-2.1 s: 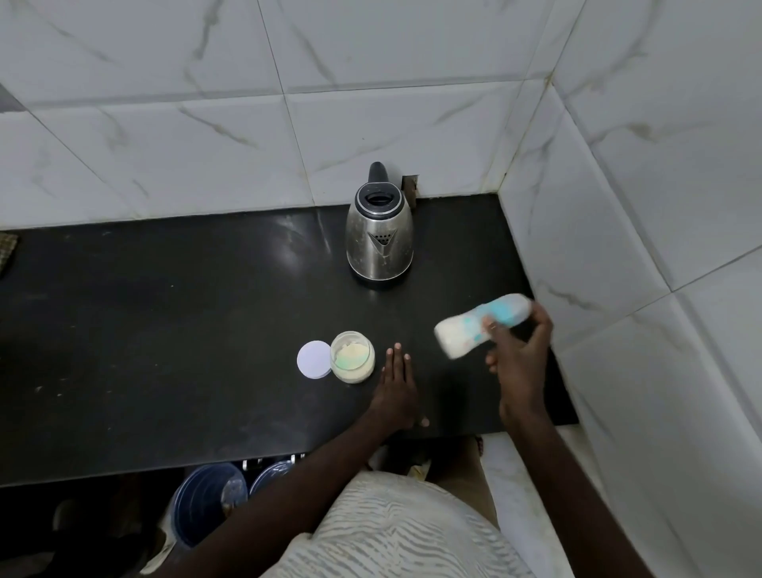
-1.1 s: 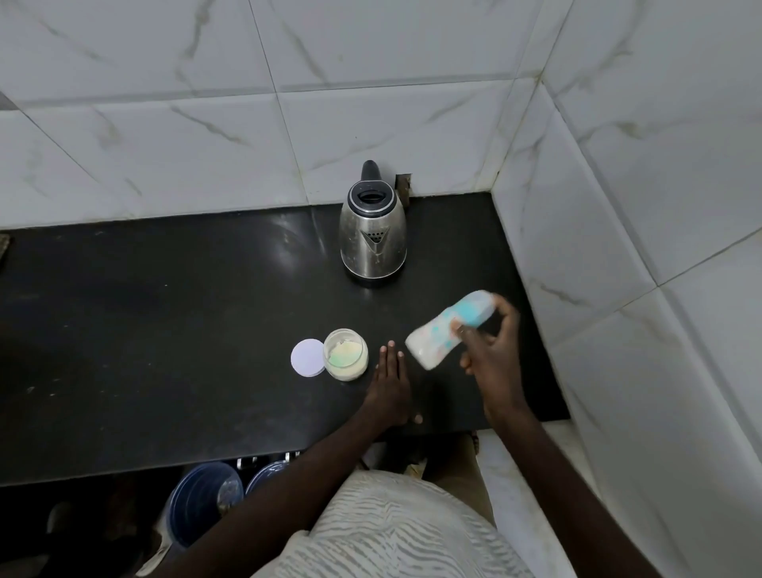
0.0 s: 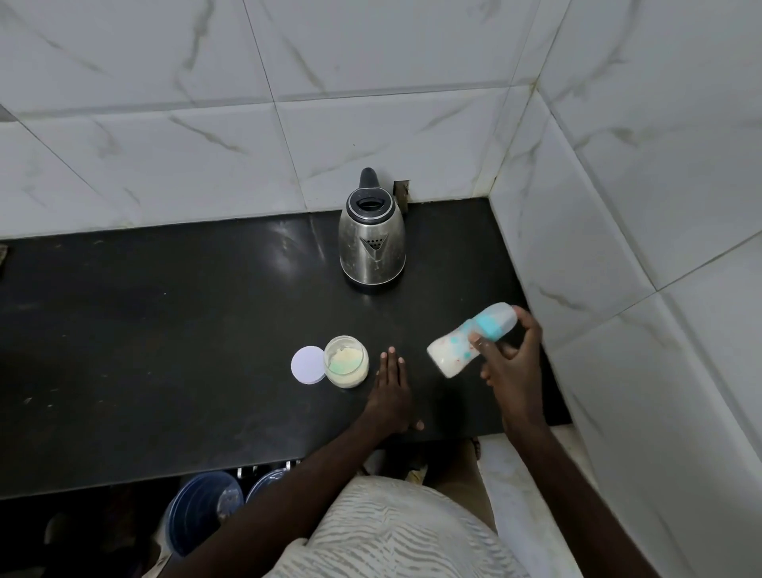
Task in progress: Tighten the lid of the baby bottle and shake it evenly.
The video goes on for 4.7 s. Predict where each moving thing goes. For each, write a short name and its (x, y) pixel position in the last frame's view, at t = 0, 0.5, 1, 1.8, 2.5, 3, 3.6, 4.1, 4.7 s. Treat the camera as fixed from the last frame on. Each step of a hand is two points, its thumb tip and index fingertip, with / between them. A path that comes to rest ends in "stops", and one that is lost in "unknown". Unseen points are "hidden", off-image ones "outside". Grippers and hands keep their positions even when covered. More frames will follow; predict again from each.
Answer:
baby bottle with turquoise collar: (473, 338) (475, 330) (504, 306) (511, 315) (484, 333) (486, 338) (446, 351) (431, 353) (428, 359)
right hand: (473, 334)/(511, 310) (476, 326)/(516, 306) (502, 302)/(554, 288) (510, 309)/(558, 296) (484, 332)/(531, 307) (484, 338)/(531, 320) (434, 361)/(469, 314) (422, 366)/(443, 330) (425, 384)/(438, 340)

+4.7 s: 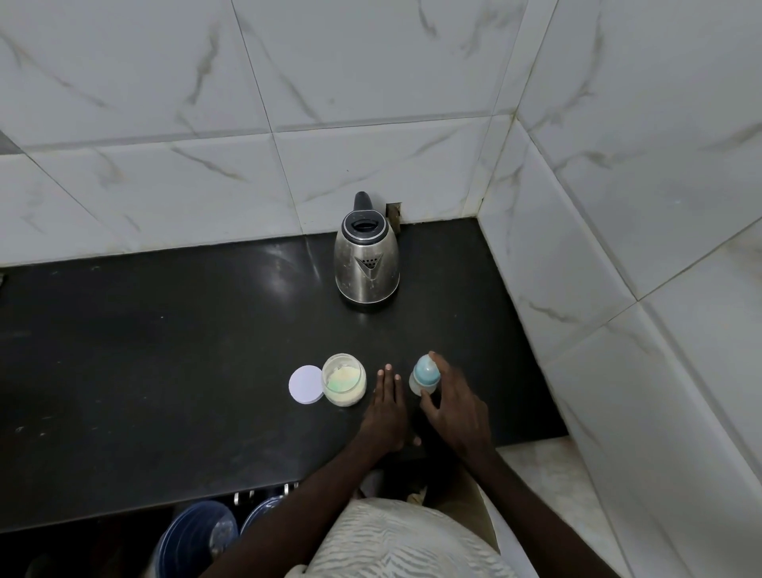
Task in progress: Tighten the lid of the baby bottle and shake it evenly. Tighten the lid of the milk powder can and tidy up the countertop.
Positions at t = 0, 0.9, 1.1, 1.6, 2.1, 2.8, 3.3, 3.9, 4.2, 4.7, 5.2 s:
baby bottle with turquoise collar: (425, 374) (394, 313) (391, 305) stops
round pale lilac lid: (307, 384) (307, 384) (307, 384) (311, 381) (345, 367) (341, 372) stops
left hand: (422, 433)/(390, 374) (348, 437)/(362, 432) (306, 413)/(316, 406) (325, 394)/(308, 363) (362, 378)/(339, 347) (363, 395)/(313, 349) (364, 397)/(313, 351) (362, 396)/(317, 353) stops
right hand: (422, 399)/(433, 355) (391, 325)/(399, 292) (388, 318)/(397, 283) (374, 388)/(376, 342) (375, 398)/(371, 360) (353, 395)/(337, 352) (344, 397)/(337, 359) (349, 395)/(325, 362) (360, 383)/(323, 370) (324, 379)/(344, 351) (358, 389)/(319, 370)

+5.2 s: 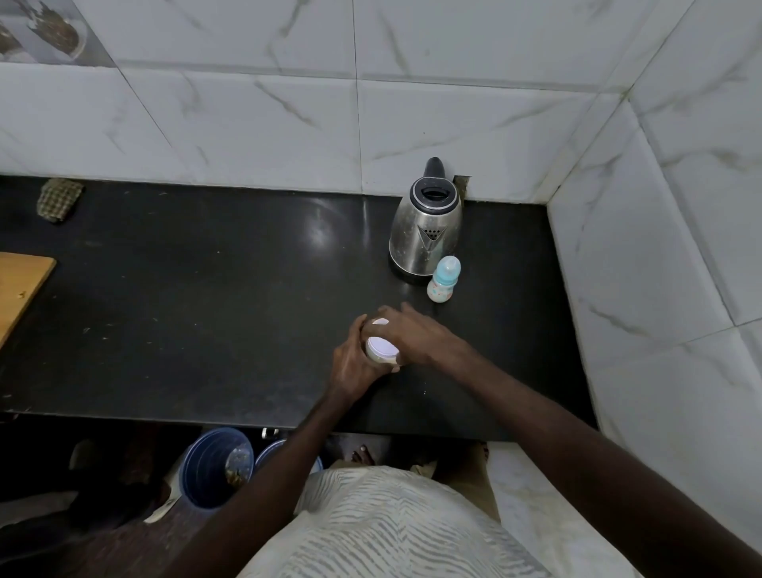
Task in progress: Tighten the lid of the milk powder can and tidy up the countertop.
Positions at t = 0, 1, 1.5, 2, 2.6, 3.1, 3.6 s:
round pale lilac lid: (383, 341) (386, 336) (387, 336) (389, 322) (405, 285) (409, 275) (411, 273)
clear milk powder jar: (383, 350) (386, 348) (387, 347) (388, 334) (404, 295) (408, 286) (410, 285)
left hand: (402, 368)/(366, 317) (401, 370)/(367, 318) (403, 367)/(370, 318) (410, 357)/(375, 308) (423, 310)/(384, 272) (423, 298)/(386, 267) (405, 313)/(380, 268)
right hand: (399, 358)/(364, 332) (373, 327)/(402, 314) (384, 338)/(396, 314) (387, 336)/(399, 305) (454, 286)/(471, 267) (435, 292)/(455, 271) (441, 303)/(453, 277)

